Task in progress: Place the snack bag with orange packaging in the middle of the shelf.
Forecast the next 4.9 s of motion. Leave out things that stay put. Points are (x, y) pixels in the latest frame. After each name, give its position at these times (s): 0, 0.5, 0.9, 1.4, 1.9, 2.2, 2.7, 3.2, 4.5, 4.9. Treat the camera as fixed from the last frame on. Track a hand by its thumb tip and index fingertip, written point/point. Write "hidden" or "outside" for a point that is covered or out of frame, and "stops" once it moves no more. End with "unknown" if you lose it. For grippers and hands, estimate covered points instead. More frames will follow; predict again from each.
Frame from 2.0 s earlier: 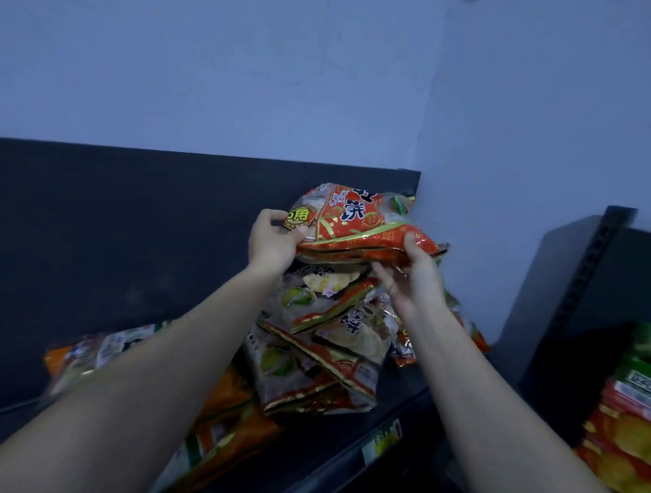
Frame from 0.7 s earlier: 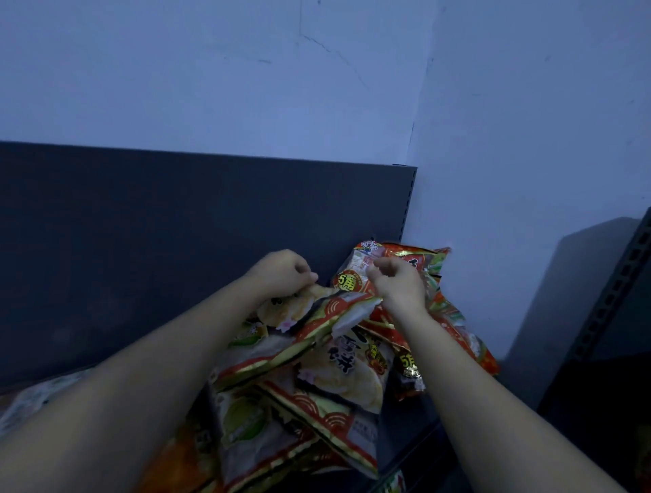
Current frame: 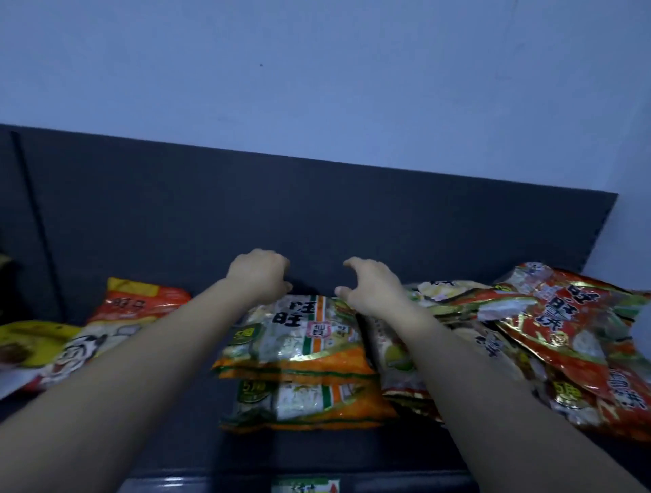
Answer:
yellow and white walnut pouch: (25, 351) (25, 351) (25, 351) outside outside outside outside outside outside outside
left hand: (290, 282)/(282, 273) (70, 321)/(61, 315) outside outside outside outside outside outside outside outside
right hand: (335, 285)/(345, 259) (157, 327)/(171, 296) outside/(28, 347) outside outside outside outside outside (29, 294)/(30, 288) (5, 300)/(26, 280)

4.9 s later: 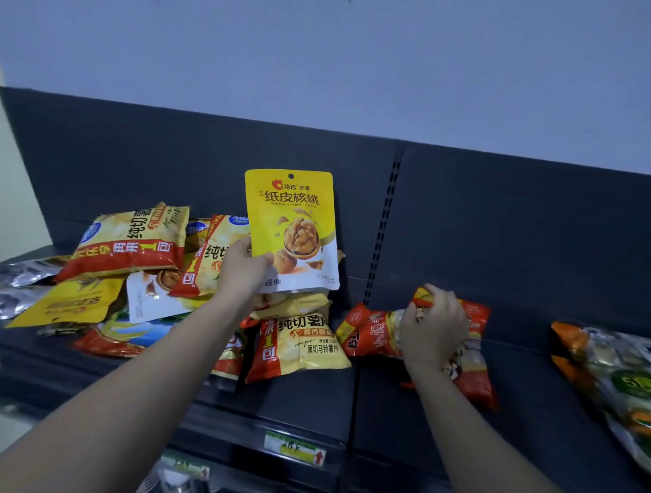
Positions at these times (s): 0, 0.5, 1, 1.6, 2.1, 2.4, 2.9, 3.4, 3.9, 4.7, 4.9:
yellow and white walnut pouch: (293, 231) (195, 204) (210, 204) (253, 228) (254, 233) (207, 196) (6, 146) outside outside outside outside
red mini-bun bag with bee cartoon: (392, 330) (413, 324) stops
yellow and red potato chip bag: (214, 257) (242, 269) (244, 264) (367, 269) (356, 298) (363, 295) stops
yellow and red potato chip bag: (130, 242) (130, 242) (130, 242) (130, 242) (130, 242) (130, 242) (130, 242) (120, 242) (131, 226) (169, 214) (161, 206)
yellow herbal walnut pouch: (69, 303) (69, 303) (69, 303) (69, 303) (69, 303) (69, 303) (69, 303) (69, 303) (69, 303) (74, 273) (51, 229)
left hand: (268, 253)/(273, 244) (184, 244)/(181, 238) (202, 240)/(196, 234) (249, 264)/(254, 255) (253, 256)/(255, 255) (215, 232)/(220, 226) (65, 191)/(54, 196) outside (42, 236)/(39, 234) (99, 230)/(98, 227) (41, 198)/(45, 196)
right hand: (413, 307)/(425, 291) (244, 278)/(273, 251) (266, 256)/(264, 228) (392, 272)/(400, 265) (353, 274)/(363, 273) (274, 231)/(290, 223) (144, 198)/(143, 200) (72, 238)/(110, 211) (101, 223)/(140, 189) (139, 200)/(190, 184) (124, 189)/(184, 180)

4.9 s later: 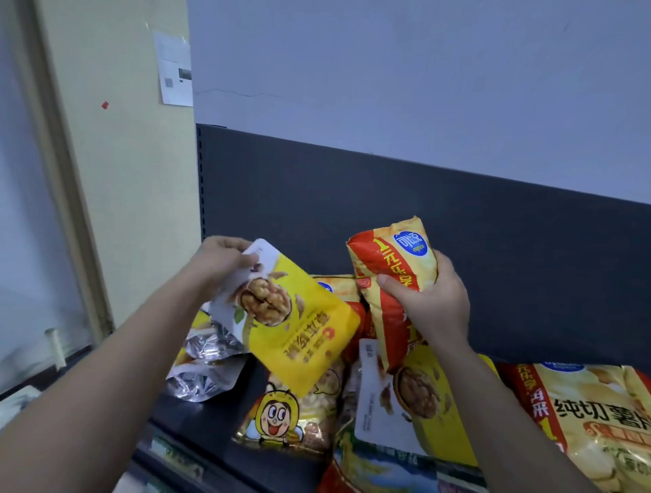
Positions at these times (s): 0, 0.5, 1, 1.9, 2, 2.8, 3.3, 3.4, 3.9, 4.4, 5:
yellow and red potato chip bag: (397, 287) (374, 280) (384, 282) (401, 303) (408, 302) (485, 274) outside outside outside outside outside
yellow herbal walnut pouch: (285, 315) (222, 287) (241, 310) (259, 320) stops
red mini-bun bag with bee cartoon: (300, 391) (300, 391) (300, 391) (325, 355) (331, 338) (421, 246) outside outside outside outside outside
left hand: (255, 262)/(261, 260) (173, 289)/(171, 290) (244, 286)/(221, 263) (313, 272)/(306, 272) (315, 256)/(308, 257) (323, 144)/(314, 149) (496, 172)/(500, 188) (530, 182)/(535, 199) (633, 197)/outside outside outside
right hand: (378, 271)/(422, 253) (353, 266)/(400, 248) (363, 271)/(411, 247) (388, 299)/(433, 266) (395, 296)/(441, 266) (472, 279)/(536, 243) outside outside outside outside outside

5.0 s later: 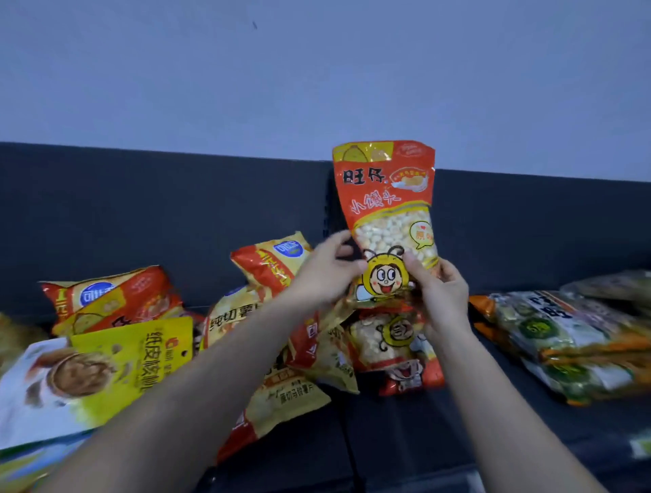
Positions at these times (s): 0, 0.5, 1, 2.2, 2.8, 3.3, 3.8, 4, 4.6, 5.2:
red mini-bun bag with bee cartoon: (384, 335) (404, 342) (406, 337) hidden (415, 324) (425, 324) (425, 324) (425, 324) hidden hidden
yellow and red potato chip bag: (283, 280) (283, 280) (283, 280) hidden (358, 315) (375, 326) (362, 311) stops
red mini-bun bag with bee cartoon: (389, 224) (450, 322) (465, 339) (495, 338) (495, 338) (495, 338) hidden hidden hidden hidden
yellow and white walnut pouch: (92, 378) (92, 378) (92, 378) (92, 378) (92, 378) (92, 378) (120, 374) (120, 371) (107, 375) outside
left hand: (366, 262)/(352, 232) (421, 367)/(393, 316) (414, 341)/(425, 317) unknown
right hand: (400, 253)/(409, 255) (480, 325)/(490, 329) (459, 324)/(458, 330) unknown

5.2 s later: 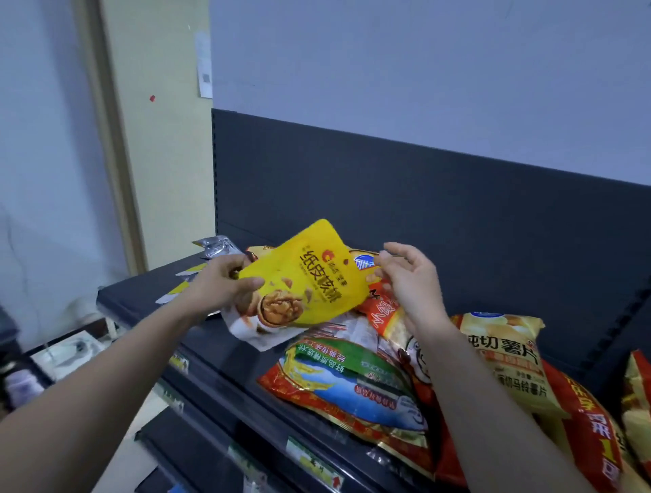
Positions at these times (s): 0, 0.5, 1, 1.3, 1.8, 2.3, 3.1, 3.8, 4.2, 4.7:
yellow and white walnut pouch: (295, 285) (234, 302) (240, 301) (251, 309) (249, 281) (250, 277) (257, 291) stops
red mini-bun bag with boy cartoon: (395, 320) (388, 298) (395, 299) (408, 306) (401, 296) (389, 300) (391, 299) (424, 299) (454, 269) (609, 270)
yellow and red potato chip bag: (294, 269) (294, 269) (294, 269) (294, 269) (294, 269) (294, 269) (309, 273) (324, 223) (350, 198) (483, 235)
left hand: (266, 284)/(251, 282) (231, 301)/(206, 290) (254, 301)/(236, 266) (262, 308)/(245, 267) (251, 275)/(252, 269) (246, 269)/(241, 260) (314, 246)/(321, 247) (301, 185)/(299, 190) (321, 165)/(318, 172) (443, 192)/(439, 204)
right hand: (378, 255)/(380, 246) (352, 309)/(376, 289) (384, 295)/(382, 296) (418, 271)/(412, 261) (412, 263)/(408, 253) (390, 263)/(389, 259) (377, 297)/(380, 289) (434, 269)/(432, 260) (477, 235)/(471, 236) outside

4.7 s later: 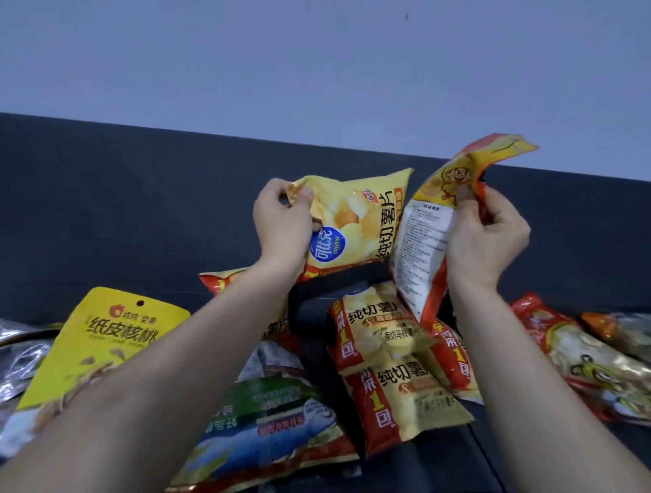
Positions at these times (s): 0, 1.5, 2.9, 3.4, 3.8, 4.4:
red mini-bun bag with boy cartoon: (437, 229) outside hidden hidden hidden (643, 329)
yellow and red potato chip bag: (351, 224) (479, 294) (453, 296) stops
red rice cracker bag with blue-green back: (264, 422) hidden (251, 415) (237, 383) (291, 339) (355, 306)
left hand: (302, 188)/(302, 201) (445, 263)/(401, 236) (234, 398)/(178, 363) (212, 338)/(201, 317) (182, 266)/(196, 283) (331, 328)/(282, 313)
right hand: (466, 188)/(460, 200) (556, 311)/(559, 299) (264, 431)/(265, 361) (278, 437)/(264, 328) (323, 327)/(321, 308) (396, 292)/(395, 290)

